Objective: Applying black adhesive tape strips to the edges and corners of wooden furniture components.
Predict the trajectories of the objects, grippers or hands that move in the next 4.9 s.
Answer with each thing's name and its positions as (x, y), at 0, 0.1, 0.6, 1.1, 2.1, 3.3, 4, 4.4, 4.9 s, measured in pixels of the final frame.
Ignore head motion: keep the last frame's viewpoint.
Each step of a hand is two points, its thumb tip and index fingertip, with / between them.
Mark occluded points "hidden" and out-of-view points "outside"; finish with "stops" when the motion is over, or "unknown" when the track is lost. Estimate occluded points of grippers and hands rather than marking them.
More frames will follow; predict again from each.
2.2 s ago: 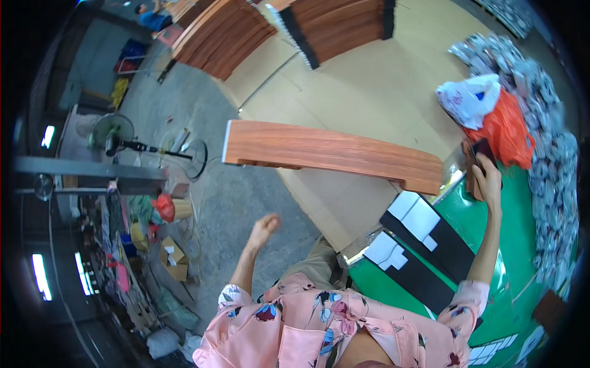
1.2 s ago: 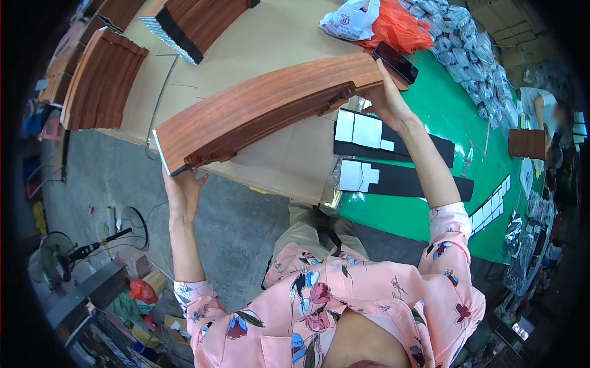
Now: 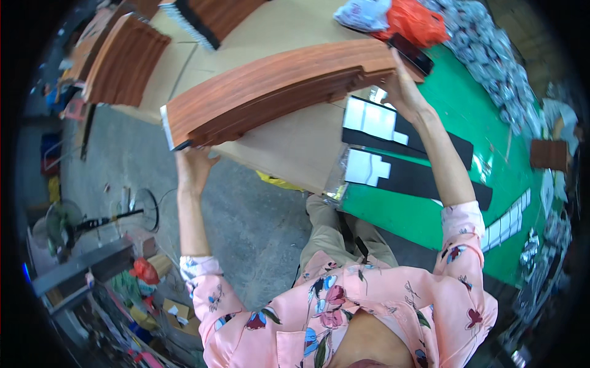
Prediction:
stack of curved wooden pieces: (281, 95) (286, 99) (318, 107) (402, 229) (407, 231) stops
curved wooden piece: (277, 72) (280, 74) (311, 83) (405, 212) (407, 217) (428, 236) (417, 243) (414, 246) (417, 243)
left hand: (175, 136)/(197, 126) (174, 136)/(198, 126) (188, 160)/(205, 140) (331, 216)/(335, 202) (345, 203)/(342, 190) (360, 214)/(362, 207) (369, 233)/(367, 208) (373, 235)/(377, 223) (370, 185)/(373, 177)
right hand: (395, 50)/(374, 56) (398, 52)/(377, 57) (439, 84)/(402, 80) (472, 247)/(458, 230) (459, 254)/(452, 238) (467, 264)/(469, 254) (488, 257)/(482, 245) (449, 193)/(444, 191) (400, 142)/(402, 140)

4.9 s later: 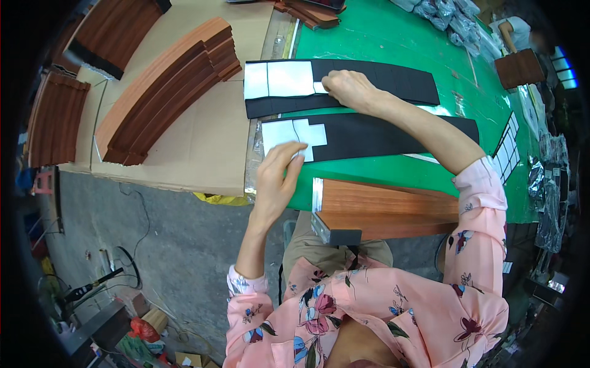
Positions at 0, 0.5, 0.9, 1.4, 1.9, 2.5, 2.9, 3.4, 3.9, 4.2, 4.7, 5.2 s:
curved wooden piece: (396, 226) (396, 226) (396, 226) (396, 226) (396, 226) (396, 226) (396, 226) (404, 204) (408, 208) (411, 209) (415, 213) (421, 212)
small black adhesive pad: hidden (320, 73) (322, 75) (412, 85) (453, 261) (429, 282) (426, 288) (489, 232) (479, 219) (478, 217) (477, 217) (482, 218)
left hand: (299, 156)/(300, 144) (323, 114)/(321, 100) (326, 114)/(325, 102) (293, 97)/(291, 82) (442, 282)/(450, 273) (420, 291)/(429, 286) (420, 297)/(432, 291) (468, 221)/(494, 206) (469, 220)/(494, 199) (469, 220)/(494, 199) (471, 221)/(491, 209) (476, 224)/(480, 217)
right hand: (331, 94)/(333, 91) (326, 83)/(325, 78) (331, 77)/(330, 75) (419, 79)/(415, 79) (450, 266)/(459, 264) (430, 281)/(432, 277) (425, 294)/(420, 284) (488, 238)/(493, 230) (483, 225)/(487, 217) stops

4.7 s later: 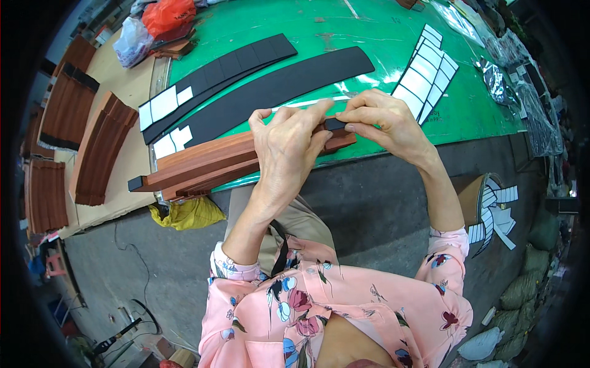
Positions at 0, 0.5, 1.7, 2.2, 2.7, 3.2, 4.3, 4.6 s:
curved wooden piece: (240, 155) (245, 152) (224, 154) (219, 56) (228, 55) (234, 69) (243, 40) (243, 40)
curved wooden piece: hidden hidden hidden (246, 166) (246, 166) (246, 166) (246, 166) (223, 157)
small black adhesive pad: (335, 124) (346, 122) (359, 118) (307, 59) (281, 35) (296, 52) (295, 35) (295, 35)
left hand: (325, 133)/(328, 100) (332, 131)/(329, 120) (116, 196)/(134, 181) (173, 63)/(174, 65) (185, 87)/(177, 90) (193, 97)/(179, 96) (141, 112)/(145, 100) (174, 204)/(163, 177)
right hand: (350, 129)/(343, 116) (359, 130)/(357, 117) (379, 112)/(368, 108) (310, 23)/(306, 28) (288, 34)/(295, 30) (297, 46)/(301, 41) (314, 27)/(314, 28) (283, 144)/(275, 117)

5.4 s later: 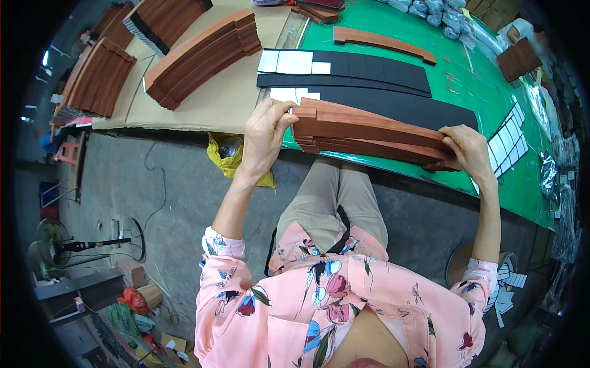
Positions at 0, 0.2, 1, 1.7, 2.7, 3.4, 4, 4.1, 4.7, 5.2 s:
curved wooden piece: (373, 129) (370, 123) (358, 125) (358, 125) (358, 125) (389, 129) (395, 130) (396, 130) (399, 132) (401, 132)
small black adhesive pad: hidden hidden hidden hidden (348, 76) (312, 106) (302, 108) stops
left hand: (298, 115)/(292, 104) (296, 114)/(290, 105) (313, 71)/(317, 64) (319, 69)/(321, 64) (266, 64)/(281, 65) (306, 153)/(301, 136) (307, 154)/(302, 139) stops
right hand: (444, 140)/(444, 133) (443, 138)/(443, 130) (345, 91)/(341, 89) (320, 101)/(321, 98) (352, 72)/(353, 83) (323, 115)/(320, 100) (315, 117)/(307, 100) (315, 117)/(307, 100) (315, 118)/(308, 102) (314, 121)/(310, 104)

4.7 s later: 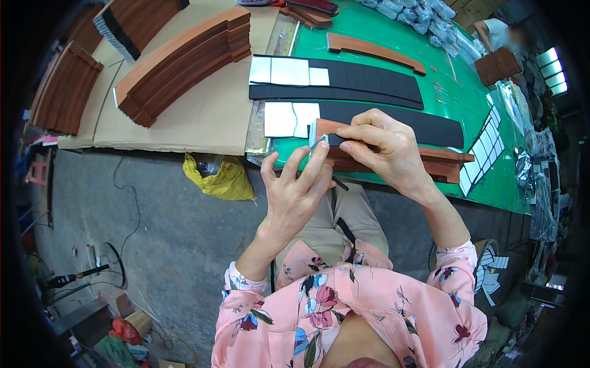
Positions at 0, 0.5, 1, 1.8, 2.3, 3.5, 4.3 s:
curved wooden piece: (413, 154) (414, 153) (412, 150) (392, 149) (392, 149) (384, 158) (383, 158)
small black adhesive pad: (337, 140) (335, 141) (338, 136) (353, 142) (353, 142) (339, 140) (338, 141)
small black adhesive pad: hidden hidden hidden (384, 207) (451, 228) (467, 170) hidden
left hand: (326, 184)/(325, 168) (324, 183)/(323, 171) (323, 177)/(321, 167) (382, 205)/(369, 173) (449, 222)/(455, 212) (452, 172)/(455, 163) (451, 172)/(454, 163)
right hand: (348, 147)/(342, 130) (346, 150)/(343, 131) (348, 147)/(350, 131) (386, 224)/(389, 201) (450, 236)/(459, 221) (468, 176)/(472, 166) unknown

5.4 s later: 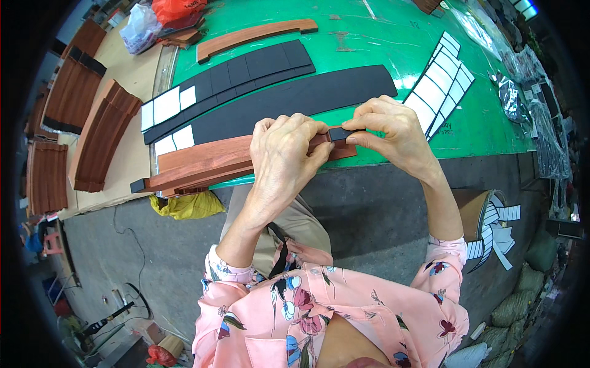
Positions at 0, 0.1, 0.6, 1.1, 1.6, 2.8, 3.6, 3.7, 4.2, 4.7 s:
curved wooden piece: (239, 160) (239, 160) (239, 162) (242, 161) (245, 160) (257, 143) (254, 26) (260, 29) (262, 37) (262, 39)
small black adhesive pad: (139, 184) (139, 184) (138, 186) (139, 186) (139, 185) (155, 175) (197, 64) (206, 65) (214, 68) (212, 70)
small black adhesive pad: hidden (343, 133) (348, 134) (351, 131) (353, 131) (370, 125) (332, 22) (329, 25) (320, 33) (318, 34)

